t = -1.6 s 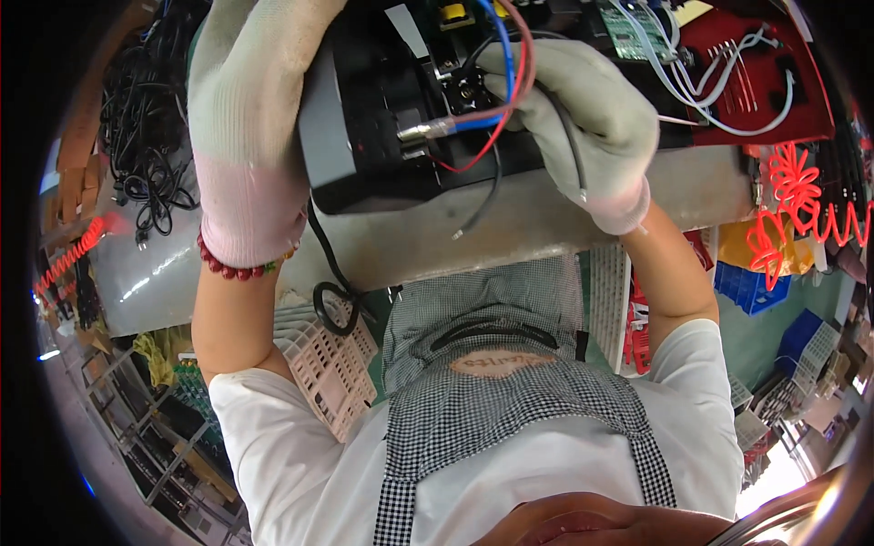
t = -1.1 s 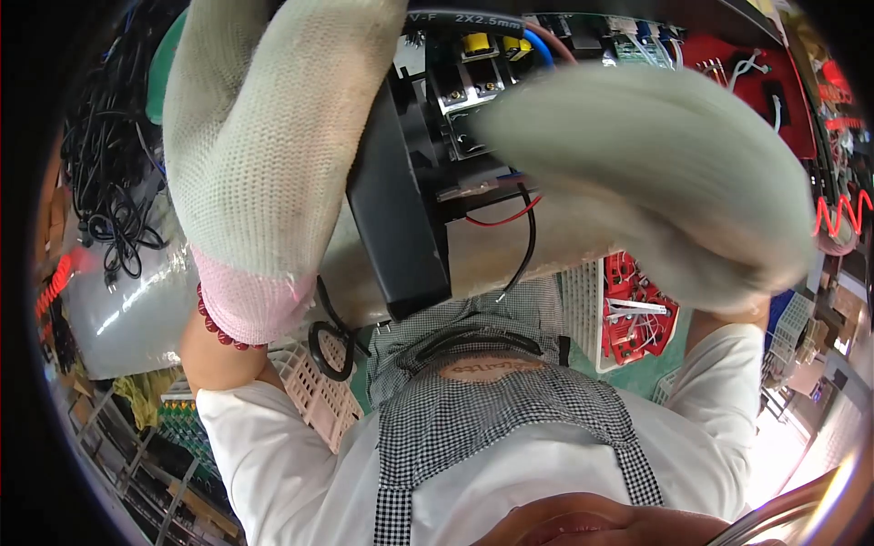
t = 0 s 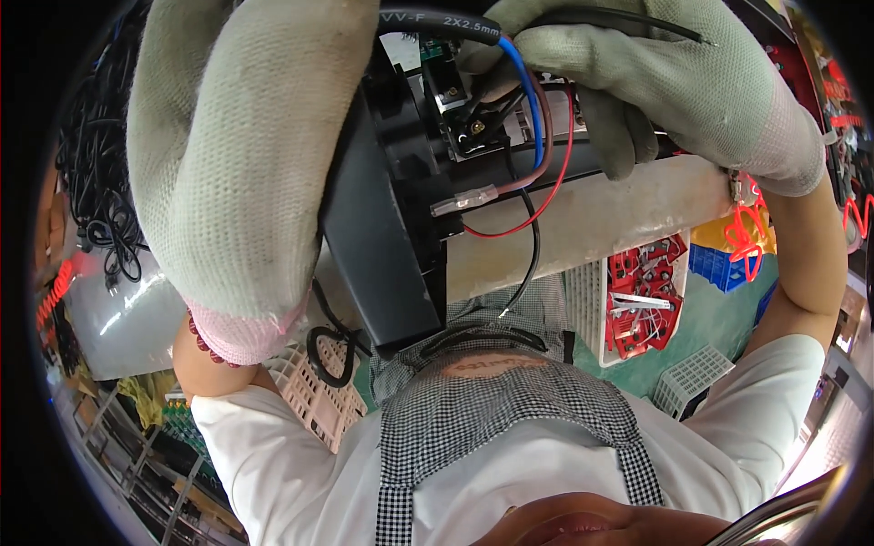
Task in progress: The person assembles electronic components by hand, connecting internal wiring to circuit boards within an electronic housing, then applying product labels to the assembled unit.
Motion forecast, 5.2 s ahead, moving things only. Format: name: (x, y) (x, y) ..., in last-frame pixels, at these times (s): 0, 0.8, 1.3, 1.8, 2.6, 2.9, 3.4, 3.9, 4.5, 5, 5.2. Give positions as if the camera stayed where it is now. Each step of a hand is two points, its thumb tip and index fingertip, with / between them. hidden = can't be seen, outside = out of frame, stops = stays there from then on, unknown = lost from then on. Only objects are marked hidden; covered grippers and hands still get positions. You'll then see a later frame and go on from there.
black and red wired electronic housing: (533, 123) (509, 143) (524, 133) (513, 141) (506, 143) (500, 145) (497, 141) (493, 146) (496, 156) (551, 160) (556, 154)
left hand: (452, 44)/outside (270, 376)/(131, 257) (225, 466)/(138, 402) (294, 150)/(255, 40) (384, 154)/outside (342, 174)/(293, 37) (360, 114)/outside (403, 83)/outside (382, 123)/outside outside outside
right hand: (529, 60)/(511, 71) (494, 104)/(490, 75) (515, 93)/(544, 78) (546, 116)/(526, 51) (490, 124)/(496, 70) (554, 130)/(527, 96) (557, 153)/(472, 111) (524, 122)/(493, 104) (516, 156)/(439, 117) (509, 40)/(457, 6) (513, 65)/(472, 42)

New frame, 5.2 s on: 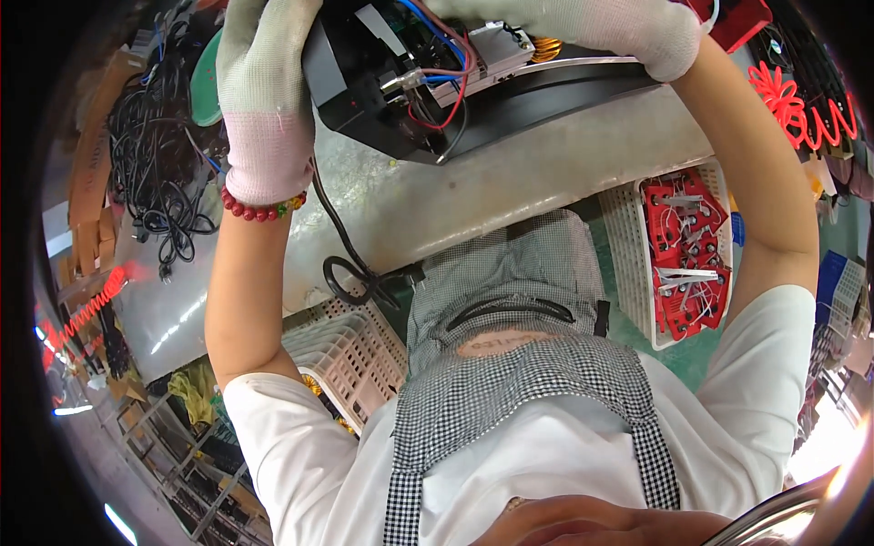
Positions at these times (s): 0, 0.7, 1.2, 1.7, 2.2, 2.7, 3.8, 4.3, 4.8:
black and red wired electronic housing: (498, 61) (483, 62) (498, 49) (504, 48) (511, 39) (487, 50) (479, 63) (497, 40) (511, 20)
left hand: outside outside (427, 17)/(426, 9) (421, 20)/outside (419, 16)/outside outside outside (333, 185)/(270, 119) (255, 34)/(297, 16)
right hand: (443, 10)/(419, 6) (483, 54)/(450, 51) (483, 50)/(441, 39) (494, 11)/(463, 10) (499, 30)/(448, 10) (403, 30)/(398, 44) (437, 70)/(418, 59) (597, 113)/(592, 95) (634, 63)/(661, 54)

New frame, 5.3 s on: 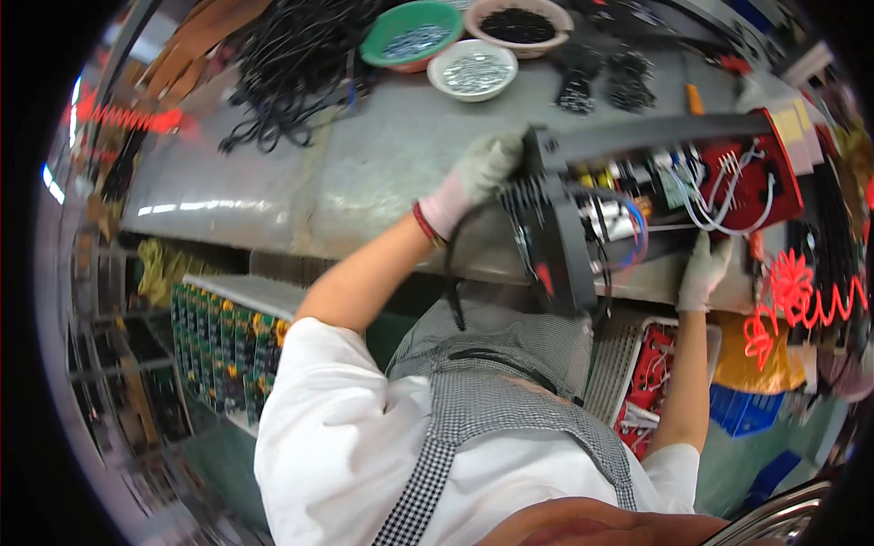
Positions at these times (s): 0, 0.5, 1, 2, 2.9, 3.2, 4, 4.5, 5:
black and red wired electronic housing: (642, 198) (402, 219) (199, 238) (203, 180) stops
black panel with fan grille: (635, 16) (635, 16) (635, 16) (635, 16) (635, 16) (635, 16) (655, 23) (673, 24) (678, 79)
left hand: (502, 138)/(522, 138) (238, 275)/(265, 253) (154, 311)/(158, 283) (242, 190)/(222, 176) (284, 102)/(262, 100) (308, 133)/(290, 125) (403, 277)/(380, 263) (509, 76)/(483, 66) (626, 133)/(613, 137)
right hand: (698, 228)/(719, 224) (630, 219)/(632, 199) (628, 212)/(631, 195) (618, 224)/(628, 200) (577, 232)/(588, 210) (577, 252)/(589, 223) (663, 30)/(653, 46) (667, 65)/(656, 60) (687, 134)/(668, 125)

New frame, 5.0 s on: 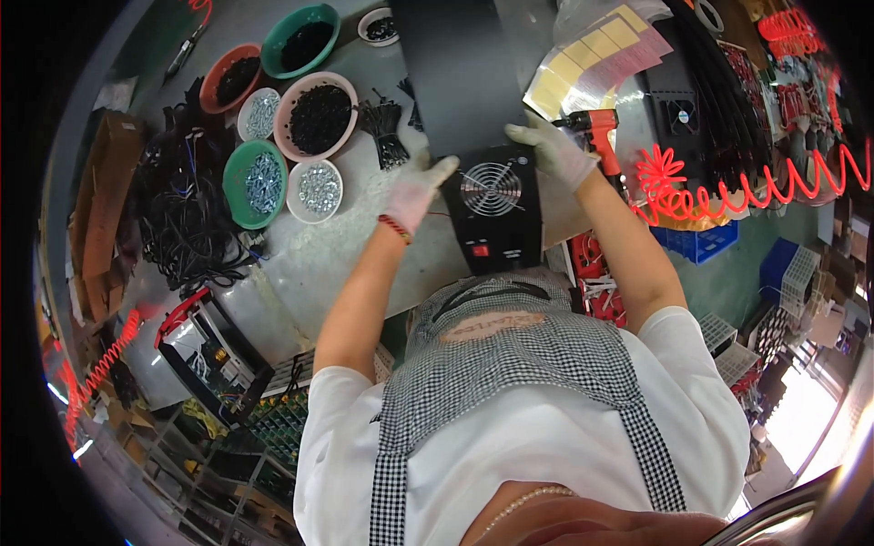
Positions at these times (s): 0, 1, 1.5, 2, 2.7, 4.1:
black panel with fan grille: (471, 116) (496, 116) (496, 112) (504, 120) stops
black panel with fan grille: outside outside outside (444, 24) (409, 145) (418, 131)
yellow backing sheet with silver labels: (574, 79) (574, 79) (574, 79) (574, 79) (574, 79) (463, 148)
left hand: (453, 163)/(449, 156) (479, 178)/(473, 174) (484, 196)/(476, 192) (379, 158)/(411, 148) (391, 158)/(381, 164) (371, 143)/(376, 117)
right hand: (507, 130)/(491, 116) outside outside (486, 32)/(464, 12) (485, 174)/(489, 161) (548, 222)/(550, 198)

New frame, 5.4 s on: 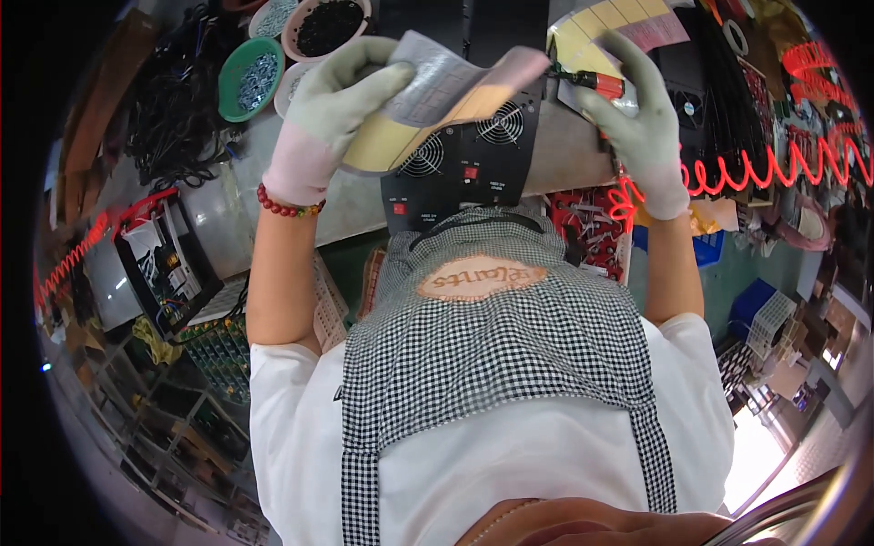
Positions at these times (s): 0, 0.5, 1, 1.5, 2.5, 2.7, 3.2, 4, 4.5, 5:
yellow backing sheet with silver labels: (430, 102) (473, 137) (461, 169) (448, 176) (448, 153) (466, 154) (507, 167) (514, 156) (511, 160) (519, 168)
silver product label: hidden (489, 84) (484, 127) (496, 123) (488, 135) (553, 54) (510, 0) (499, 2) (501, 25) (503, 52)
left hand: (400, 70)/(410, 58) (485, 141)/(468, 54) (483, 160)/(487, 120) (485, 113)/(487, 121) (430, 101)/(429, 122) (437, 121)/(432, 138) (491, 152)/(487, 165) (501, 139)/(496, 152) (493, 146)/(487, 158) (501, 155)/(496, 169)
right hand: (580, 95)/(607, 42) (527, 103)/(526, 41) (522, 134)/(520, 95) (527, 119)/(514, 86) (514, 146)/(515, 129) (591, 55)/(585, 56) outside outside outside (516, 46)/(519, 45)

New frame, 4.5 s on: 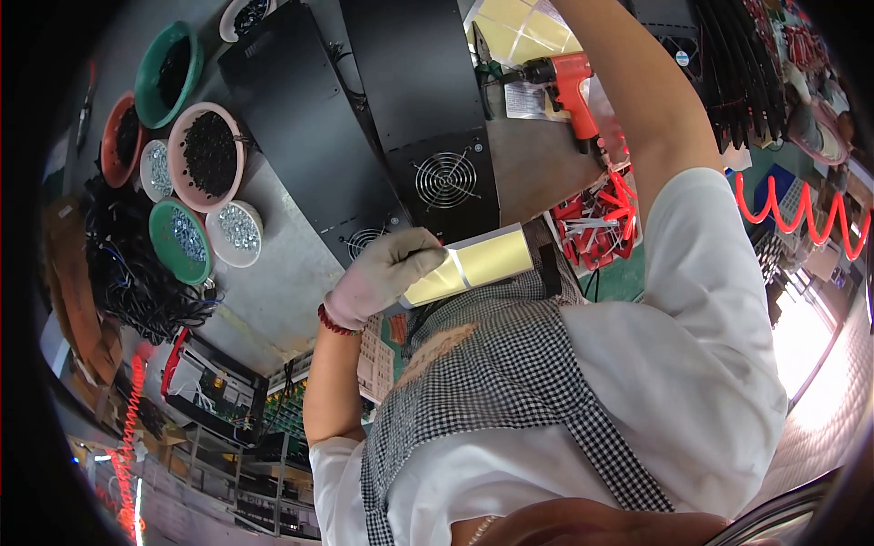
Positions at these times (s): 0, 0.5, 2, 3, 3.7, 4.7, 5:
yellow backing sheet with silver labels: (464, 266) (476, 273) (481, 285) (452, 264) (372, 265) (403, 345) (404, 338)
silver product label: (400, 24) (416, 62) (409, 52) (416, 45) hidden hidden hidden
left hand: (439, 257)/(439, 262) (451, 263)/(453, 272) (461, 279)/(460, 284) (421, 264)/(425, 265) (353, 299)/(336, 245) (421, 348)/(370, 278) (423, 357)/(398, 290)
right hand: outside (428, 53)/(432, 48) (411, 46)/(424, 36) outside (433, 234)/(427, 137) (406, 341)/(364, 285) (410, 346)/(377, 296)

